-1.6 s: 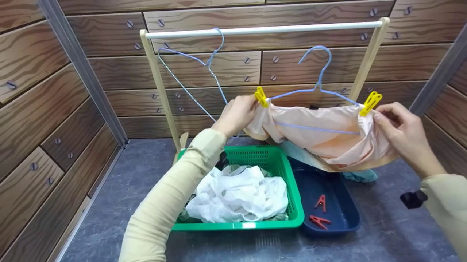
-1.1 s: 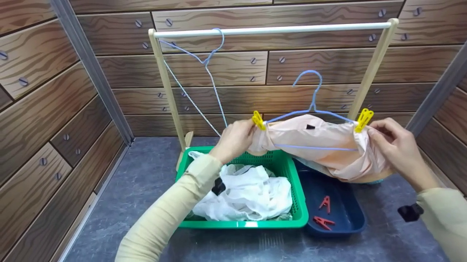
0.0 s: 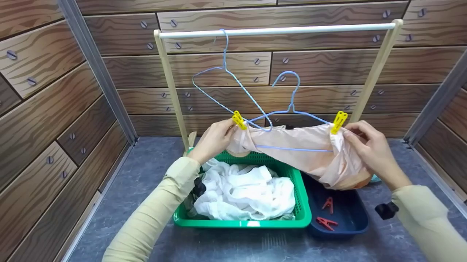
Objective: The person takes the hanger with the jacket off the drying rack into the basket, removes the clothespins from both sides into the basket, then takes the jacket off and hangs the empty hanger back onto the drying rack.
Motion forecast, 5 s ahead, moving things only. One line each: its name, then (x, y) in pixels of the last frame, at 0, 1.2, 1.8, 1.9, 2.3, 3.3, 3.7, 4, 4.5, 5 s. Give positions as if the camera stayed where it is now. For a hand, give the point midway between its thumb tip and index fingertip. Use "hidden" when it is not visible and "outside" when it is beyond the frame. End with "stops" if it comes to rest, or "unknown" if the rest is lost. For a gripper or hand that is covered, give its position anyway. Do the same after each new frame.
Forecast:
peach and turquoise jacket: (301, 151) (291, 149) (273, 143) (273, 145) (265, 149) (264, 161) stops
blue wire hanger: (290, 114) (278, 116) (256, 98) (255, 99) (249, 110) (248, 131) stops
yellow clothespin: (339, 122) (328, 121) (309, 106) (308, 107) (302, 117) (297, 136) (295, 143) (299, 147) (319, 138) (352, 151)
yellow clothespin: (239, 120) (226, 120) (202, 108) (199, 109) (191, 122) (189, 145) stops
left hand: (246, 130) (233, 131) (210, 121) (208, 122) (200, 135) (198, 157) stops
right hand: (347, 136) (337, 134) (321, 121) (320, 122) (316, 131) (307, 138) (302, 137) (306, 142) (329, 136) (359, 153)

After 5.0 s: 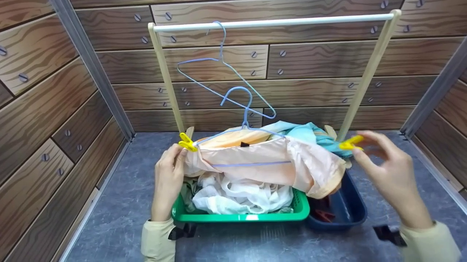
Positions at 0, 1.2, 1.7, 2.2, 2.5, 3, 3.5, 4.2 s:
peach and turquoise jacket: (264, 156) (267, 157) (268, 156) (276, 156) stops
blue wire hanger: (245, 128) (250, 129) (252, 128) (253, 129) stops
yellow clothespin: (351, 143) (333, 211) stops
right hand: (357, 145) (340, 177) (285, 176) (240, 168) (219, 155) (200, 143) stops

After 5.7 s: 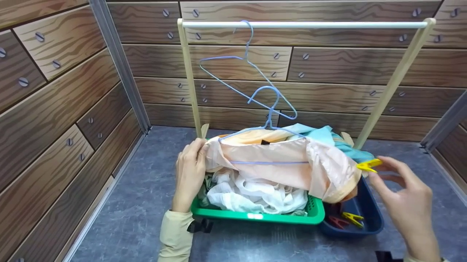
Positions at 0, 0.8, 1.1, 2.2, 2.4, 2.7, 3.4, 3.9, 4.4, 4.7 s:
blue wire hanger: (268, 127) (269, 128) (271, 129) (270, 129) (267, 129) (265, 129) (258, 124) (261, 121) (265, 124) (265, 124)
yellow clothespin: (369, 165) (356, 201) stops
right hand: (375, 167) (375, 180) (347, 165) (352, 156) (354, 156) (354, 155) (346, 158) (294, 169) (266, 191) (269, 191)

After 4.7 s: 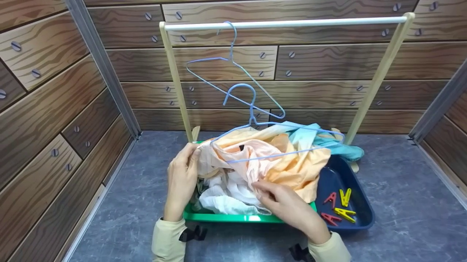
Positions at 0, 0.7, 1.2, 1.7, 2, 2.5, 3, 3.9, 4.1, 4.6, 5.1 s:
blue wire hanger: (252, 124) (258, 132) (261, 138) (262, 136) (262, 135) (267, 133) (283, 130) (281, 132) (288, 123) (287, 120) (282, 121)
left hand: (211, 153) (212, 154) (213, 155) (220, 154) (227, 157) (219, 150) (201, 150) (200, 158) (207, 160) (256, 192) (257, 195)
right hand: (261, 191) (322, 155) (321, 158) (321, 159) (322, 159) (326, 158) (339, 157) (337, 159) (342, 157) (340, 156) (335, 157)

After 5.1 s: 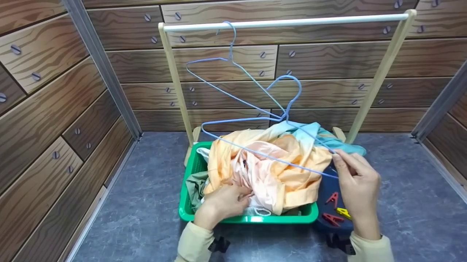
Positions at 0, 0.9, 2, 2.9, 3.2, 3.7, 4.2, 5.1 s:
blue wire hanger: (283, 121) (285, 119) (279, 123) (300, 123) (320, 124) (327, 115) (332, 84) (329, 58)
left hand: (258, 196) (212, 159) (189, 107) stops
right hand: (337, 156) (339, 156) (334, 158) (358, 159) (378, 160) (377, 147) (381, 118) (383, 85)

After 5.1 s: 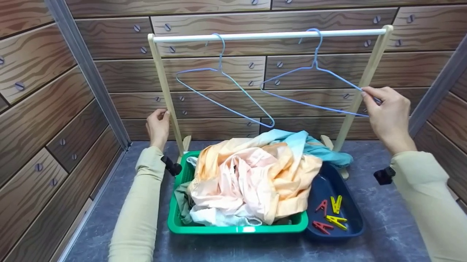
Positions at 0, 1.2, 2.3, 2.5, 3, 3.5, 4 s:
left hand: (178, 115) (179, 118) (233, 153) (231, 157) (228, 155) (222, 145) (209, 140)
right hand: (365, 95) (354, 105) (313, 152) (308, 156) (312, 152) (308, 142) (300, 134)

